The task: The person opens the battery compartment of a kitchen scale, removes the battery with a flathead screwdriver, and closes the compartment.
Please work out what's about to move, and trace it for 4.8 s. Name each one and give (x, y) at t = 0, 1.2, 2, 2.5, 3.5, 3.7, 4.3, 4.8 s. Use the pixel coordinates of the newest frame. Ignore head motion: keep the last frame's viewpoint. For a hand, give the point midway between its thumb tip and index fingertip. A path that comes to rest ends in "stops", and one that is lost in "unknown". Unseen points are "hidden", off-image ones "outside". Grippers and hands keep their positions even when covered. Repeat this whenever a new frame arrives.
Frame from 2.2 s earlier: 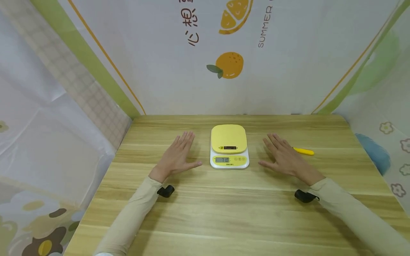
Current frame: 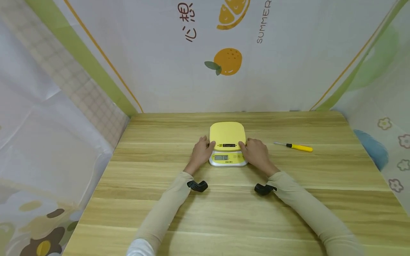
yellow and white kitchen scale: (228, 144) (227, 140) (230, 137) (229, 132) (230, 134) (230, 137) (231, 148) (231, 152)
left hand: (211, 145) (209, 138) (209, 138) (209, 134) (206, 141) (206, 142) (208, 148) (208, 151)
right hand: (241, 149) (241, 140) (245, 138) (246, 135) (251, 142) (251, 142) (250, 143) (250, 146)

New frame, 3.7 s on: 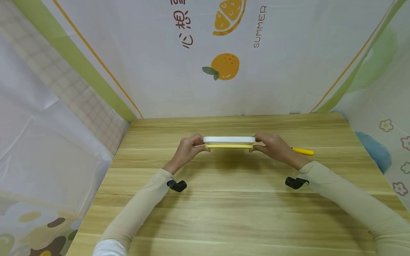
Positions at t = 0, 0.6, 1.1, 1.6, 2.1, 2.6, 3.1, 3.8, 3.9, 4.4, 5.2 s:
yellow and white kitchen scale: (229, 142) (231, 153) stops
small white battery cover: hidden (220, 151) (219, 157) (220, 160) stops
left hand: (205, 148) (208, 153) (207, 156) (208, 155) (207, 155) (207, 155) (204, 148) (210, 133) (211, 133) (213, 135) (205, 139)
right hand: (250, 147) (249, 148) (249, 151) (247, 153) (246, 154) (245, 154) (247, 151) (250, 174) (249, 176) (244, 178) (249, 164)

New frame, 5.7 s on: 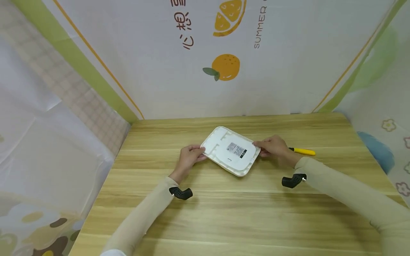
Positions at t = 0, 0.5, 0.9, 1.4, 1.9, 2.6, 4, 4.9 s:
small white battery cover: (231, 158) (239, 154) (238, 154) (238, 156) (238, 157) (237, 156) (238, 157) (242, 147)
left hand: (201, 149) (208, 161) (208, 162) (208, 163) (204, 155) stops
right hand: (252, 146) (252, 134) (249, 134) (249, 137) (245, 134) (236, 153) (237, 157) (240, 147)

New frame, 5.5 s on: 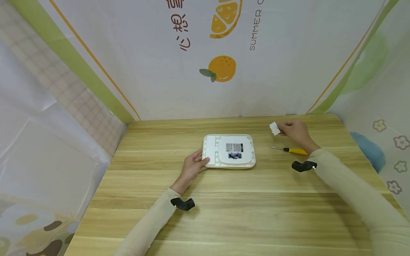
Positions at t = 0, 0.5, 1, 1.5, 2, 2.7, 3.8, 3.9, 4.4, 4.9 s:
small white battery cover: (275, 129) (284, 134) stops
yellow-handled screwdriver: (291, 150) (291, 150) (291, 150) (291, 150) (291, 150) (293, 148) (268, 139) (263, 140) (256, 146) (255, 146)
right hand: (275, 126) (284, 133) (286, 134) (292, 133) (294, 149) (298, 150) (268, 134) (264, 136) (254, 141) (252, 142)

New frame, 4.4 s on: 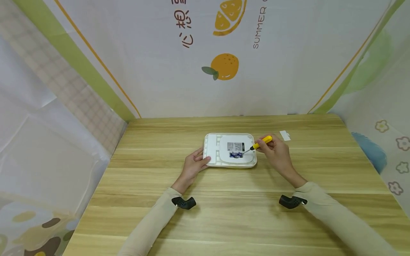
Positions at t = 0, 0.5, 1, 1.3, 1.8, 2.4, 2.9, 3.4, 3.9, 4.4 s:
yellow-handled screwdriver: (258, 145) (257, 145) (255, 145) (256, 145) (254, 145) (254, 146) (261, 148) (263, 151) (262, 152) (268, 148)
right hand: (256, 140) (254, 141) (252, 141) (254, 140) (252, 141) (252, 142) (260, 143) (265, 147) (266, 149) (271, 143)

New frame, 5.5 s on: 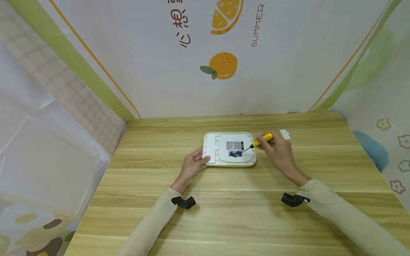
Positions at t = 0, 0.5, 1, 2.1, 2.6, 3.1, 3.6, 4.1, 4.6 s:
yellow-handled screwdriver: (257, 143) (256, 146) (255, 146) (260, 148) (262, 150) (262, 150) (262, 151) (274, 147) (293, 143)
right hand: (256, 138) (255, 141) (253, 141) (259, 143) (262, 144) (264, 145) (265, 144) (278, 141) (298, 137)

